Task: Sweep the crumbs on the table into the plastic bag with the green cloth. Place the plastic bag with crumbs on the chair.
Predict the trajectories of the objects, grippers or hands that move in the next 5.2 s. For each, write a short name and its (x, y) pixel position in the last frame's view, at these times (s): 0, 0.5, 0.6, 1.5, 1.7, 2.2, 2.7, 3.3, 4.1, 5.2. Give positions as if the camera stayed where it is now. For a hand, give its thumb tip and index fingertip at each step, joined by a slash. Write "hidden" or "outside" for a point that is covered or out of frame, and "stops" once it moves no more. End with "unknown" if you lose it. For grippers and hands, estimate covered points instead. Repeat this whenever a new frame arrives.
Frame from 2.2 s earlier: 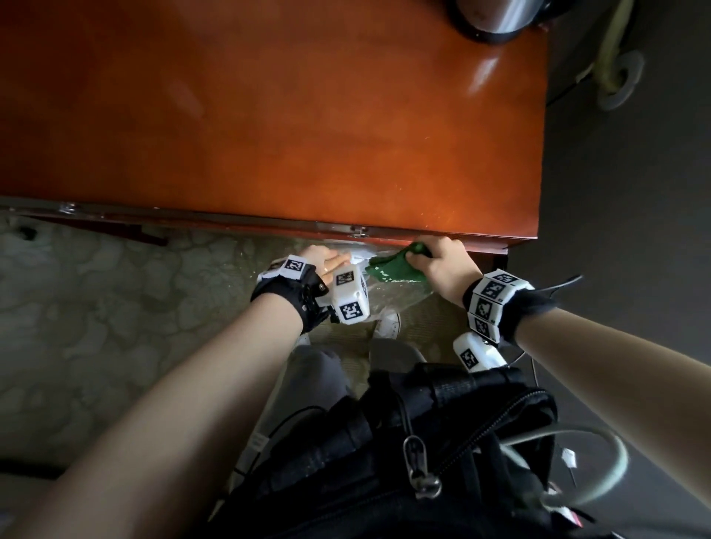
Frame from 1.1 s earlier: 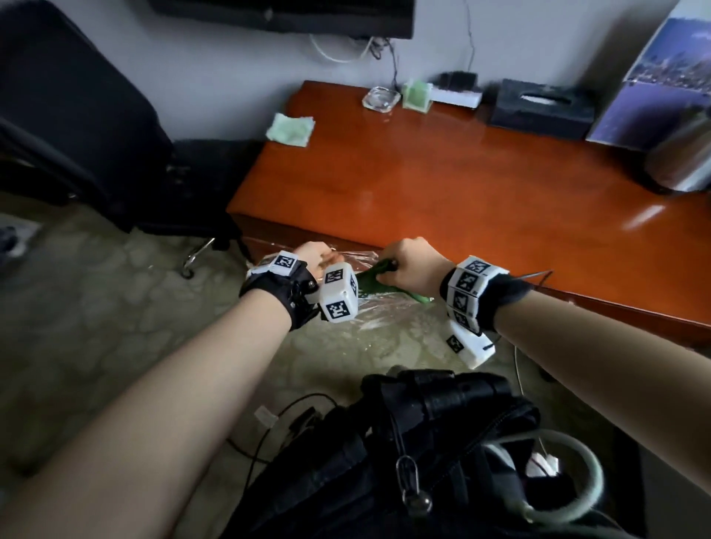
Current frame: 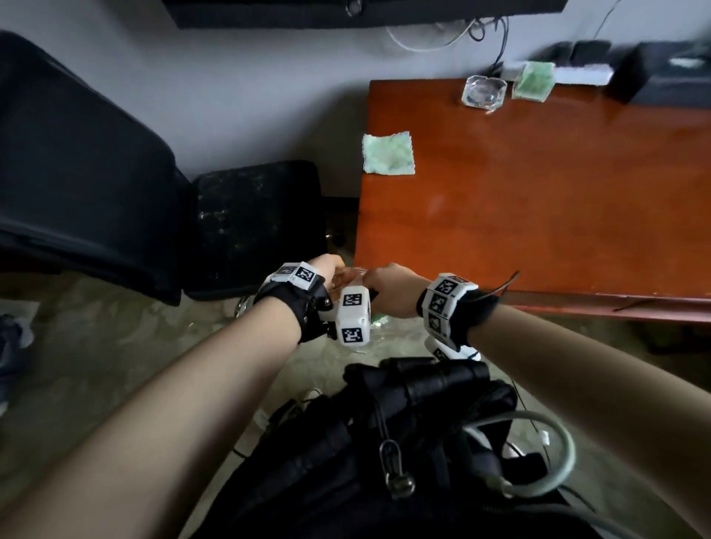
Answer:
dark green cloth: (378, 319) (295, 294) (288, 279) (236, 170) (224, 165) (220, 150) (220, 145) (311, 127) (501, 151) (518, 122)
clear plastic bag: (375, 331) (318, 314) (312, 309) (258, 250) (241, 245) (216, 240) (222, 244) stops
white crumbs: hidden hidden hidden (145, 100) (133, 97) (127, 84) (117, 77) (199, 58) hidden (605, 48)
left hand: (341, 269)/(341, 273) (269, 242)/(266, 246) (260, 233)/(245, 230) (207, 174)/(204, 177) (191, 168)/(185, 172) (178, 163)/(166, 175) (171, 134)/(171, 143) (287, 99)/(293, 107) (501, 143)/(505, 141) (534, 89)/(553, 80)
right hand: (367, 303)/(374, 307) (274, 269)/(279, 273) (266, 257)/(272, 261) (248, 159)/(242, 156) (237, 153)/(233, 153) (229, 138)/(230, 143) (222, 130)/(233, 141) (321, 108)/(327, 116) (526, 119)/(520, 140) (529, 119)/(537, 107)

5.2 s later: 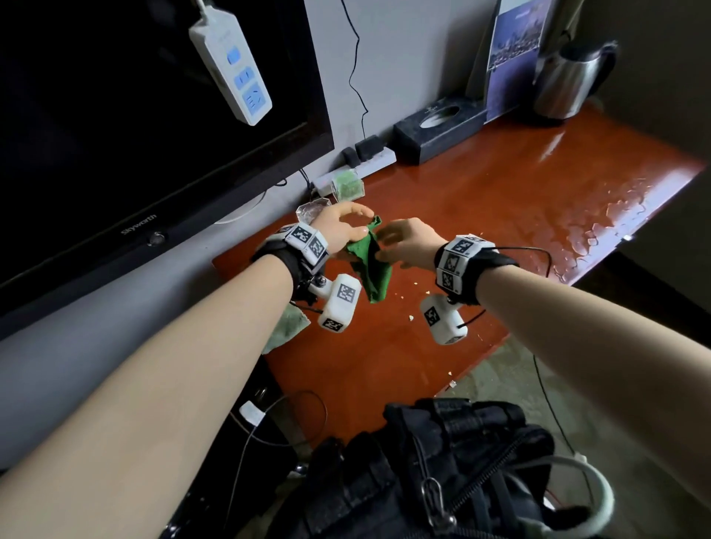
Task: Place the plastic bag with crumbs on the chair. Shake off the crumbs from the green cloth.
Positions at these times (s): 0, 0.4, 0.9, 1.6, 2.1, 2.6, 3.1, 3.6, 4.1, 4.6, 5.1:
dark green cloth: (371, 260) (389, 262) (402, 229) (380, 224) (375, 229) (371, 223) (372, 230) (369, 245) (327, 302) (356, 397) (359, 394)
left hand: (364, 233)/(374, 220) (374, 243)/(371, 243) (351, 193)/(357, 193) (308, 196)/(326, 192) (313, 199)/(311, 199) (306, 196)/(306, 199) (304, 202)/(303, 203) (297, 231)/(300, 232) (247, 289)/(249, 285) (308, 457)/(313, 455) (315, 459)/(318, 456)
right hand: (378, 256)/(375, 239) (390, 232)/(385, 230) (399, 192)/(401, 181) (434, 196)/(439, 183) (426, 180)/(441, 191) (436, 188)/(415, 171) (430, 194)/(440, 189) (425, 186)/(428, 186) (398, 242)/(392, 239) (431, 418)/(434, 417) (430, 417)/(430, 417)

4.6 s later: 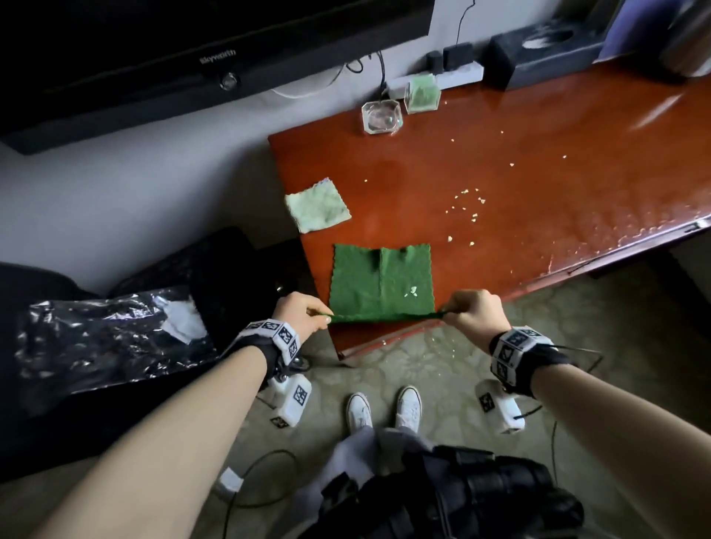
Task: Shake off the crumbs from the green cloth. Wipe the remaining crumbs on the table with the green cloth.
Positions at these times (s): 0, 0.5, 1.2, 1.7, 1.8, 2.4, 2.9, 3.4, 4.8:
dark green cloth: (382, 283) (384, 285) (381, 270) (383, 275) (382, 273) (396, 237) (411, 234) (495, 194) (499, 143)
left hand: (325, 322)/(330, 320) (330, 327)/(333, 326) (334, 252)/(338, 239) (344, 259)/(341, 254) (344, 256)/(340, 253) (394, 215)/(394, 217) (409, 219)/(412, 215) (479, 188)/(486, 183) (442, 223)/(437, 188)
right hand: (447, 320)/(450, 320) (445, 321)/(446, 321) (434, 250)/(428, 243) (422, 258)/(424, 250) (423, 257)/(426, 251) (401, 225)/(404, 215) (429, 229)/(428, 215) (509, 207)/(497, 206) (514, 133)/(504, 139)

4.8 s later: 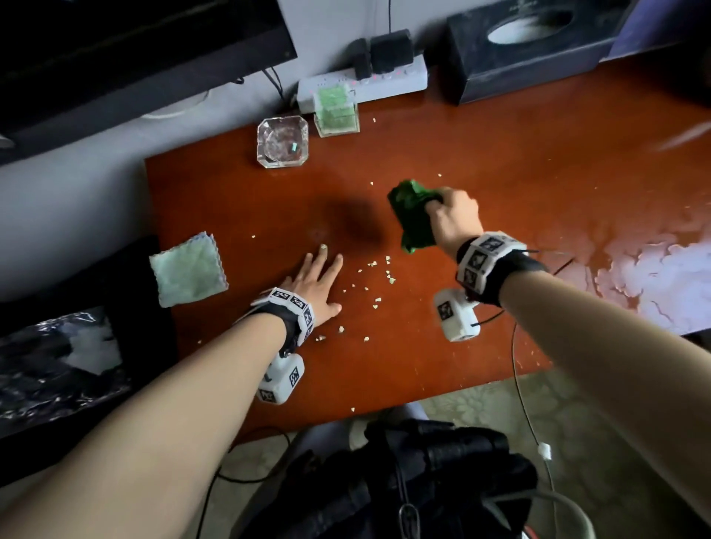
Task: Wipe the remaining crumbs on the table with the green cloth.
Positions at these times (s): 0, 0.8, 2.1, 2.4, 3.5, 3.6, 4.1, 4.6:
dark green cloth: (413, 213) (354, 238) (379, 139) (380, 213) (424, 206) (408, 223) (349, 221) (261, 243)
left hand: (336, 307)/(339, 256) (335, 305)/(339, 259) (335, 285)/(330, 229) (335, 285)/(330, 231) (339, 288)/(329, 229) (340, 289)/(329, 229) (287, 307)/(291, 262) (252, 336)/(259, 303)
right hand: (432, 206)/(424, 205) (366, 244)/(363, 239) (378, 162)/(372, 151) (386, 227)/(374, 220) (419, 243)/(422, 215) (408, 258)/(406, 231) (366, 223)/(365, 212) (269, 260)/(250, 245)

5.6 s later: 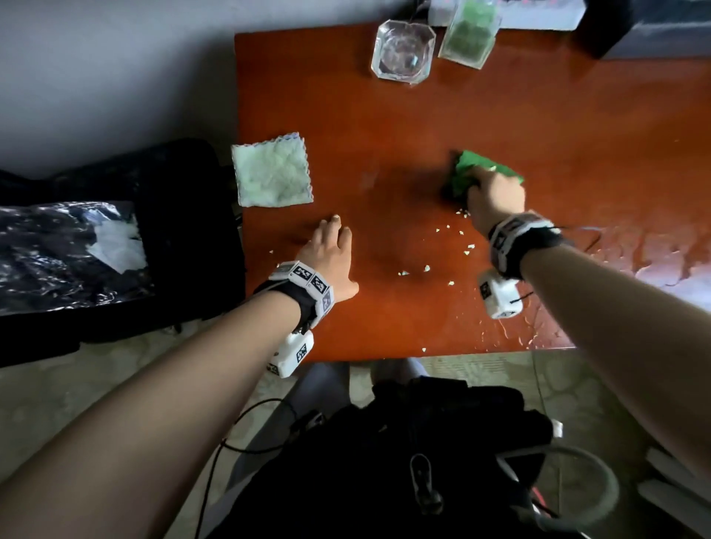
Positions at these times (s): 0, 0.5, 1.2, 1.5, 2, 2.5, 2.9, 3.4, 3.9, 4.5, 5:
dark green cloth: (475, 176) (391, 219) (296, 271) (339, 263) (277, 311) (352, 255) (285, 230) (417, 240) (502, 192) (443, 266) (445, 213)
white crumbs: (451, 242) (451, 242) (451, 242) (451, 242) (451, 242) (451, 242) (451, 242) (451, 242) (451, 242) (419, 276) (429, 277)
left hand: (351, 282)/(345, 227) (304, 260)/(296, 215) (251, 298)/(251, 259) (244, 300)/(253, 260) (234, 305)/(252, 263) (278, 296)/(276, 254) (275, 296)/(276, 256) (293, 297)/(283, 266) (348, 292)/(327, 244) (364, 312)/(341, 262) (349, 330)/(346, 272)
right hand: (476, 193)/(466, 179) (409, 214)/(392, 205) (307, 279)/(295, 277) (355, 257)/(341, 261) (288, 331)/(274, 326) (371, 243)/(354, 250) (304, 220)/(289, 226) (442, 242)/(421, 239) (531, 192)/(512, 181) (463, 260)/(442, 249) (473, 212)/(453, 199)

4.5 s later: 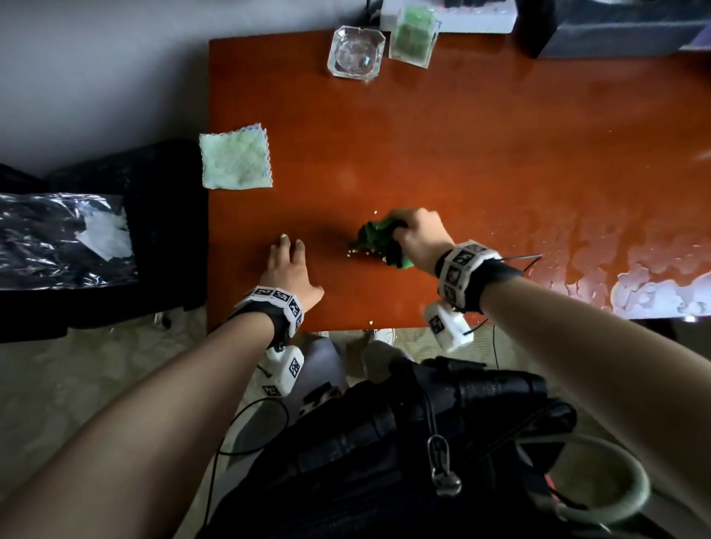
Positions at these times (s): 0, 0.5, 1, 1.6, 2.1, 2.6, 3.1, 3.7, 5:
dark green cloth: (382, 240) (386, 192) (370, 242) (361, 267) (425, 225) (392, 250) (368, 296) (421, 280) (372, 294)
white crumbs: (367, 253) (374, 253) (375, 259) (385, 272) (393, 282) (393, 282) (393, 282) (393, 282) (378, 303)
left hand: (316, 287)/(296, 240) (301, 304)/(300, 250) (294, 306)/(300, 253) (291, 307)/(299, 256) (292, 308)/(299, 256) (292, 309)/(297, 257) (286, 321)/(295, 270) (276, 342)/(290, 291) (294, 349)/(289, 294)
right hand: (399, 233)/(382, 224) (409, 190)/(394, 180) (387, 236)/(374, 232) (369, 269)/(366, 273) (435, 214)/(430, 215) (403, 257)/(409, 255) (378, 302)/(384, 298) (437, 285)/(432, 277) (381, 293)/(380, 282)

